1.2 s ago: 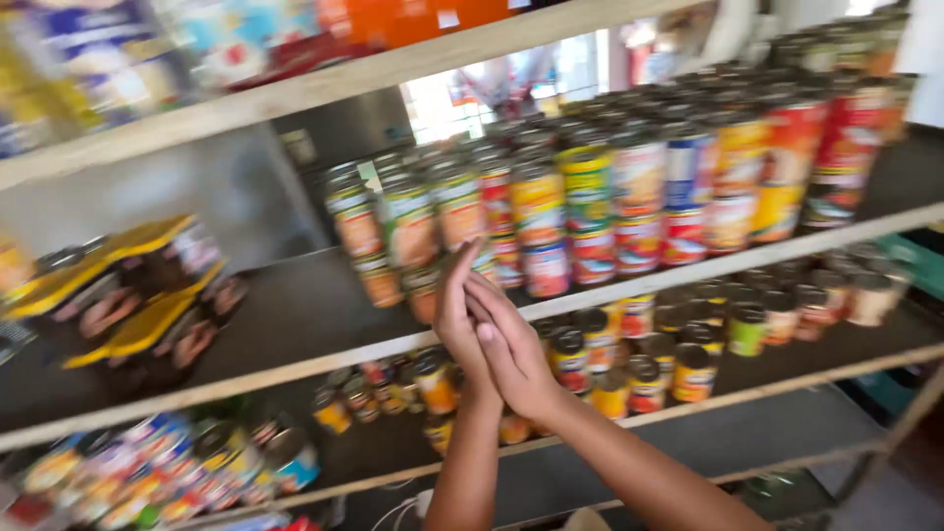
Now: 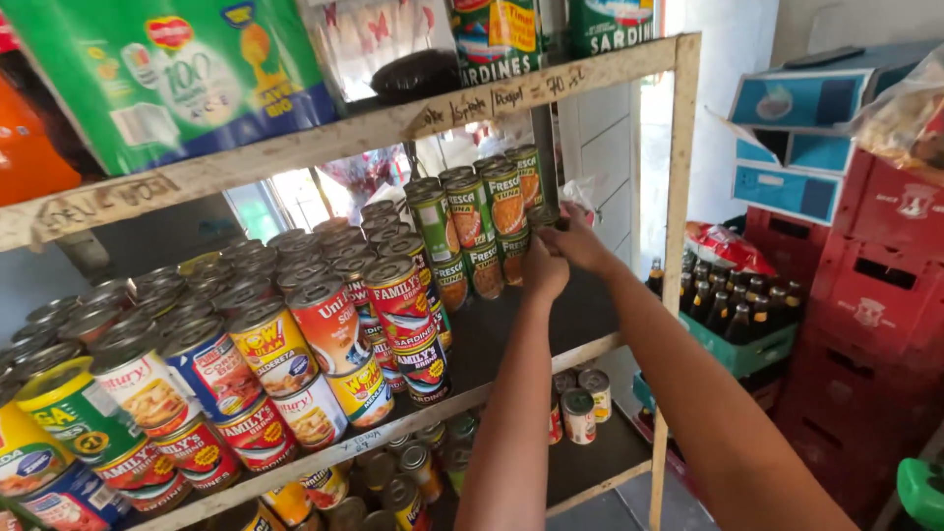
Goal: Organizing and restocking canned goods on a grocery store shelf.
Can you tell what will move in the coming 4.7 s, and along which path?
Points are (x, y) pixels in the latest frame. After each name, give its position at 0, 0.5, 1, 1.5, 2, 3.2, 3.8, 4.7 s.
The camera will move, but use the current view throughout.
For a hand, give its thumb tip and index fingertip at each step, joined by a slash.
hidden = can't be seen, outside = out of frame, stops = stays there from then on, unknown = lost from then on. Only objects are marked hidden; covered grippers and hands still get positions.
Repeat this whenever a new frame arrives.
green Fresca tuna can: (543, 223) (558, 236) (424, 345) outside outside outside stops
green Fresca tuna can: hidden hidden hidden hidden hidden hidden (535, 244) (577, 244)
left hand: (556, 249)/(550, 232) (558, 257)/(551, 239) (419, 379)/(390, 326) outside outside (402, 423)/(402, 370) (532, 250)/(514, 221) (569, 300)/(528, 250)
right hand: (541, 231)/(559, 203) (549, 253)/(570, 208) (440, 363)/(481, 300) outside outside (425, 435)/(425, 374) (547, 225)/(537, 223) (582, 285)/(583, 256)

